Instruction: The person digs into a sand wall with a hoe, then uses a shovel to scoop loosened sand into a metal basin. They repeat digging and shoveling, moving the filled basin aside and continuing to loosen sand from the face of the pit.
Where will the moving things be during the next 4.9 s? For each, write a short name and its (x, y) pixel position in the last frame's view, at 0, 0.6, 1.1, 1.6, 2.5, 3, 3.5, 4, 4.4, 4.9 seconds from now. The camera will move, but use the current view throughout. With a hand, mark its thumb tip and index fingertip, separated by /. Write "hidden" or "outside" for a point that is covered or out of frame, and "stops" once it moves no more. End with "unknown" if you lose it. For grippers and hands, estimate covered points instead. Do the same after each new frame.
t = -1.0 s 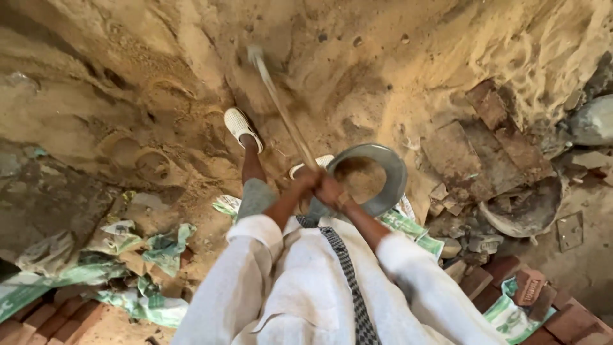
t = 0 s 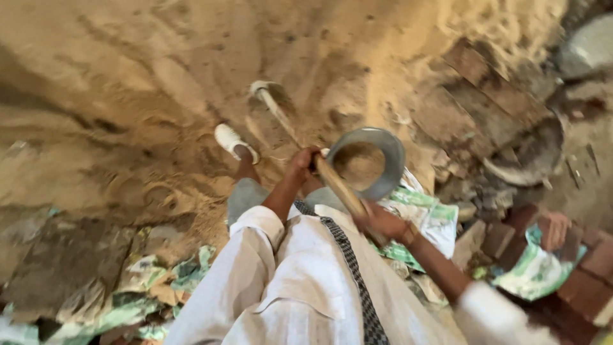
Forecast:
hoe with long wooden handle and metal blade: (311, 155) (347, 210) (300, 170) (251, 156) (224, 57) outside outside hidden outside outside
left hand: (317, 146)/(321, 154) (347, 180)/(345, 185) (279, 131)/(280, 135) (218, 128)/(222, 133) (197, 28)/(201, 32) outside unknown
right hand: (351, 219)/(351, 210) (376, 332)/(382, 324) (381, 265)/(385, 254) (361, 190)/(365, 177) (331, 124)/(344, 107) (372, 72)/(385, 59) outside outside outside outside

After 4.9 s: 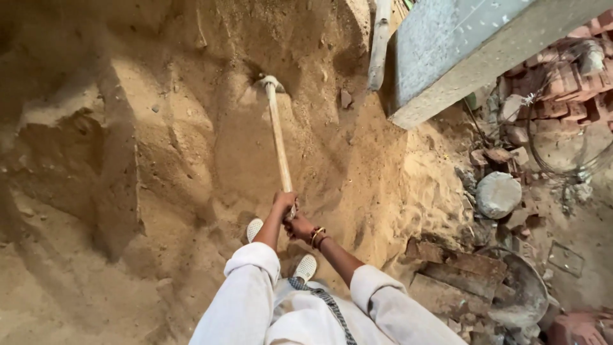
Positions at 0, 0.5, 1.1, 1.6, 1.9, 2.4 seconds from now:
hoe with long wooden handle and metal blade: (281, 149) (277, 199) (283, 214) (273, 245) (273, 248) (301, 255)
left hand: (298, 193)/(297, 199) (291, 236)/(290, 242) (293, 263)/(292, 267) (273, 294)/(273, 298) (265, 297)/(262, 300) (286, 322)/(282, 317)
right hand: (285, 220)/(286, 225) (281, 271)/(285, 279) (409, 336)/(410, 330) outside outside (373, 283)/(374, 282)

